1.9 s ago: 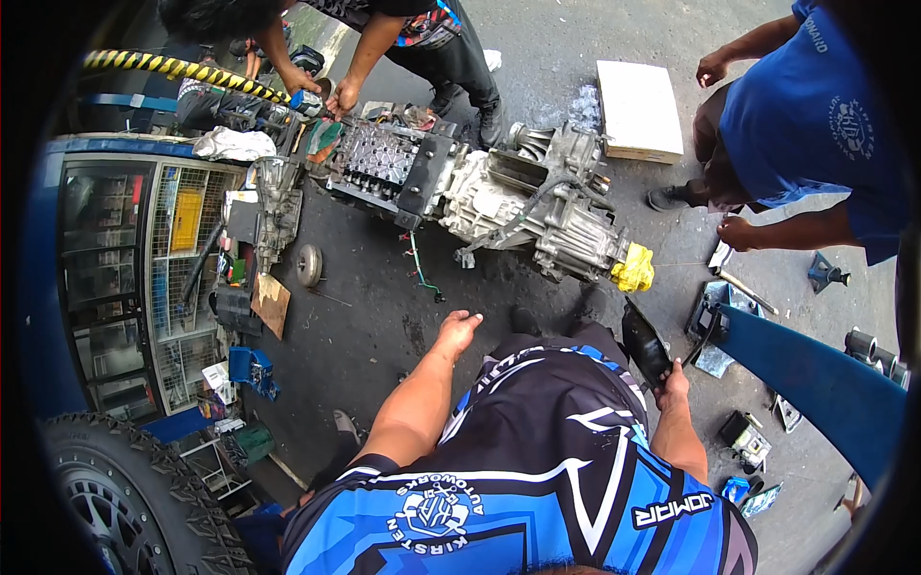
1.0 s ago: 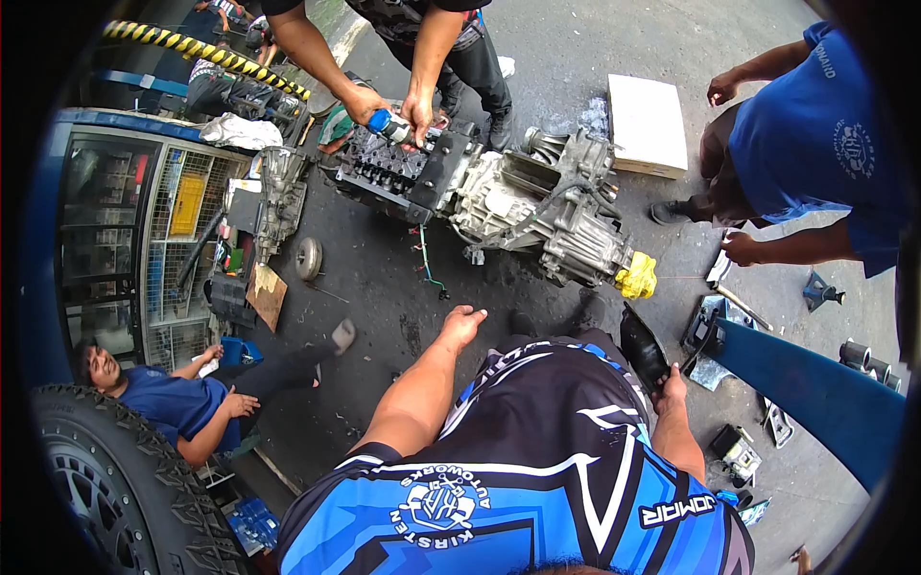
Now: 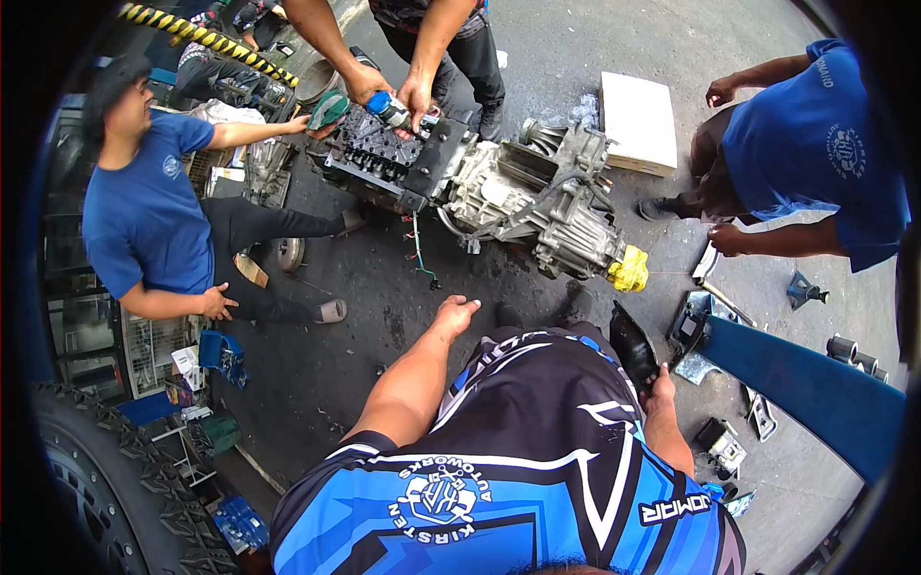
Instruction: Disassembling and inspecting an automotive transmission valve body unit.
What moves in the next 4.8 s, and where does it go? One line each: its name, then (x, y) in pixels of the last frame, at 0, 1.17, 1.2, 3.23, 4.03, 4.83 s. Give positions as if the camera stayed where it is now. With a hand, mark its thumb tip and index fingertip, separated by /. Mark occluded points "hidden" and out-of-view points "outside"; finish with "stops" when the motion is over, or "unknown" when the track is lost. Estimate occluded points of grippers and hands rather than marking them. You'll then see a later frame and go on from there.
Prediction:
right hand: (666, 360)/(654, 374) (668, 354)/(657, 369) (668, 354)/(658, 369) (672, 366)/(658, 376) (671, 353)/(660, 367) (678, 369)/(671, 382)

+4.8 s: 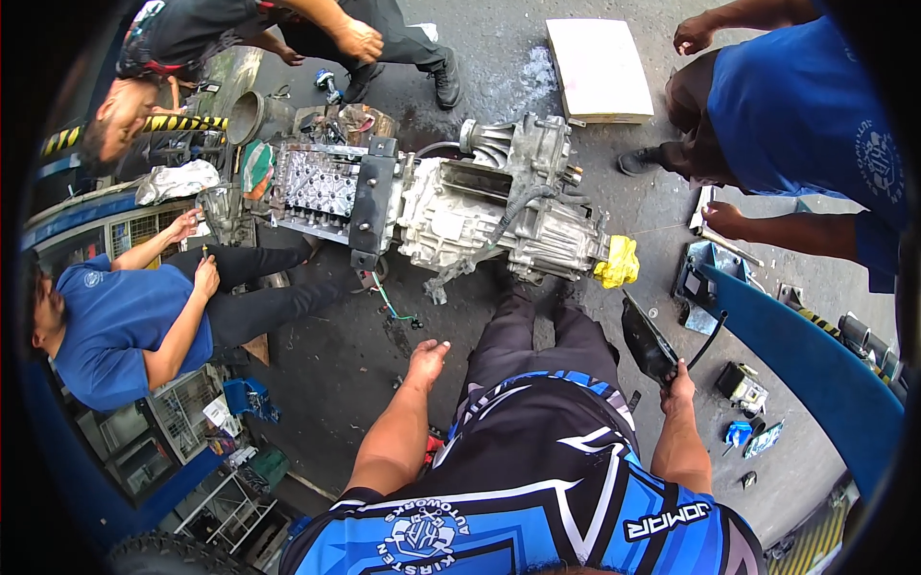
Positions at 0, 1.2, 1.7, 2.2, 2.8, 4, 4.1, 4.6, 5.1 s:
black transmission oil pan with tube: (649, 342) (636, 336) (639, 327) (636, 329) (630, 329) (660, 328) (663, 328) (664, 312) (636, 322)
left hand: (448, 347)/(437, 343) (445, 326)/(432, 324) (450, 312)/(439, 310) (455, 310)/(442, 306) (454, 304)/(442, 301) (499, 306)/(490, 294) (522, 307)/(512, 289) (595, 318)/(577, 262) (597, 359)/(602, 286)
right hand: (682, 357)/(675, 373) (674, 346)/(667, 363) (680, 336)/(673, 353) (676, 337)/(668, 354) (670, 336)/(661, 353) (712, 341)/(701, 357) (718, 343)/(706, 360) (732, 327)/(725, 340) (701, 316)/(694, 324)

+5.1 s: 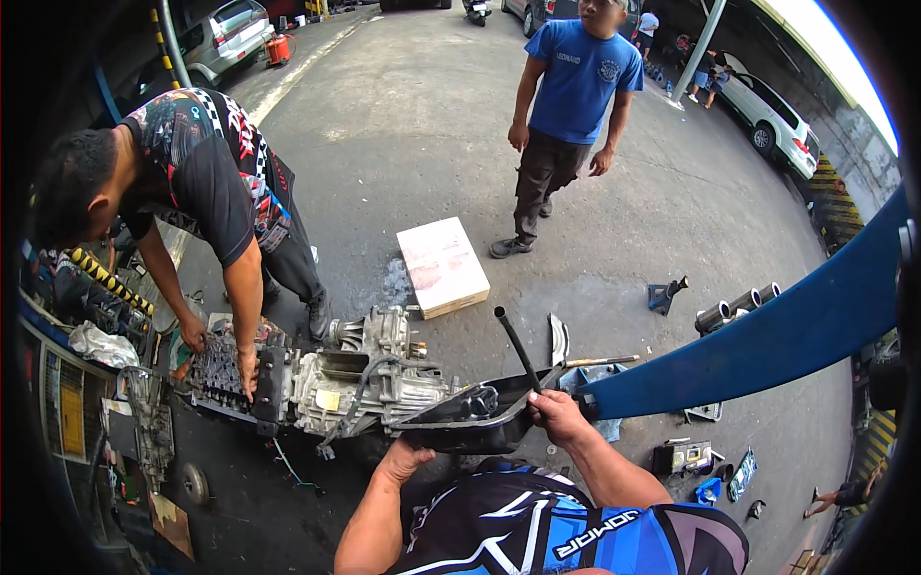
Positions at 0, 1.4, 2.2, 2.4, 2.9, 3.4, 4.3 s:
black transmission oil pan with tube: (475, 418) (456, 415) (449, 415) (445, 415) (441, 425) stops
left hand: (446, 448)/(440, 403) (437, 434)/(410, 404) (430, 436)/(413, 407) (415, 438)/(405, 408) (374, 435)/(393, 413) (365, 436)/(384, 406) (367, 434)/(385, 409)
right hand: (532, 394)/(532, 404) (511, 401)/(505, 395) (504, 405)/(499, 399) (495, 407)/(494, 402) (461, 434)/(476, 416) (452, 442)/(471, 420) (454, 449)/(474, 424)

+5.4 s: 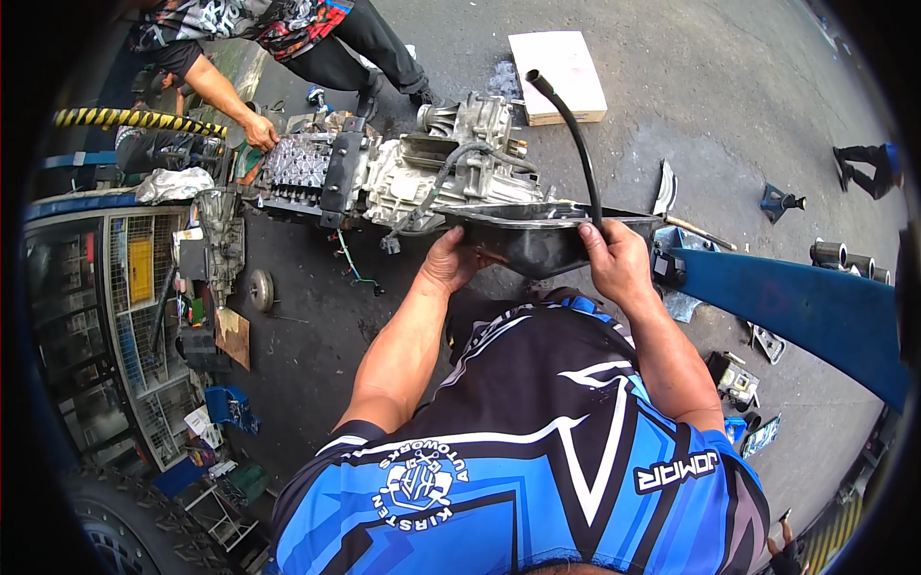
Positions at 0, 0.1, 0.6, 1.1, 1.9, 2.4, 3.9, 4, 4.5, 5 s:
black transmission oil pan with tube: (547, 239) (550, 239) (610, 229) (619, 232) (647, 229) (619, 158) (805, 136) (805, 139) (804, 138) (820, 158)
left hand: (454, 231)/(494, 217) (460, 232)/(497, 218) (483, 210)/(520, 169) (508, 164)/(548, 158) (592, 109)/(629, 136) (544, 69)/(573, 81) (823, 104)/(808, 116) (823, 112)/(807, 122) (828, 133)/(812, 142) (849, 161)/(832, 168)
right hand: (585, 229)/(594, 237) (606, 228)/(611, 236) (710, 235)/(695, 246) (716, 263)/(695, 267) (666, 330)/(649, 328) (660, 251)/(657, 244) (797, 188)/(786, 174) (791, 187)/(781, 173) (776, 127)/(763, 123) (788, 143)/(781, 148)

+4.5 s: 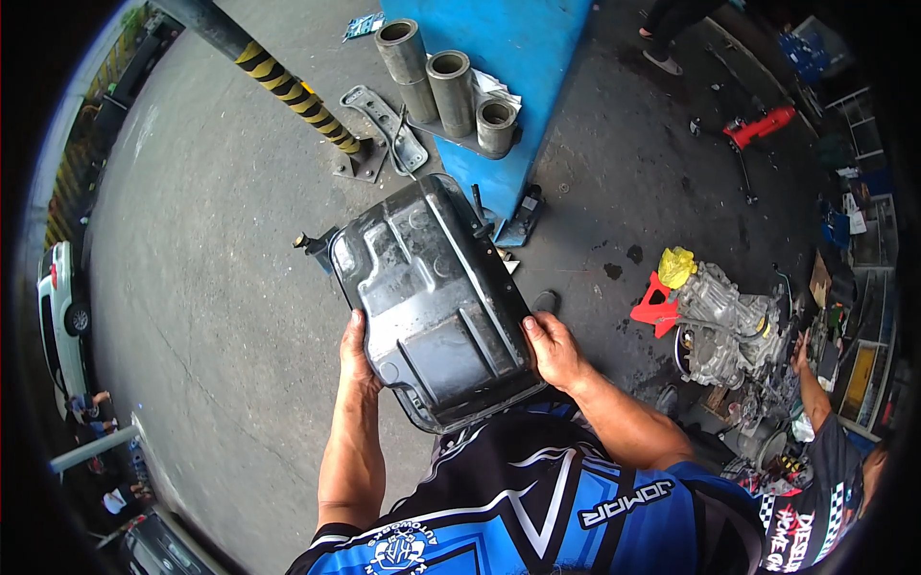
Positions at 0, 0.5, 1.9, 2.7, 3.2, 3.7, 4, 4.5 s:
black transmission oil pan with tube: (435, 303) (452, 267) (499, 285) (446, 262) (429, 266) (470, 269) (524, 256) (575, 345)
left hand: (357, 311)/(381, 301) (360, 256)/(386, 253) (415, 255)/(442, 255) (352, 245)/(386, 238) (337, 242)/(369, 224) (381, 255)/(408, 227) (440, 269)/(455, 231) (526, 335)/(548, 323)
right hand: (530, 318)/(522, 326) (553, 291)/(537, 288) (574, 355)/(574, 338) (539, 303)/(534, 289) (514, 291)/(512, 282) (540, 319)/(537, 305) (611, 343)/(604, 321) (608, 402)/(578, 387)

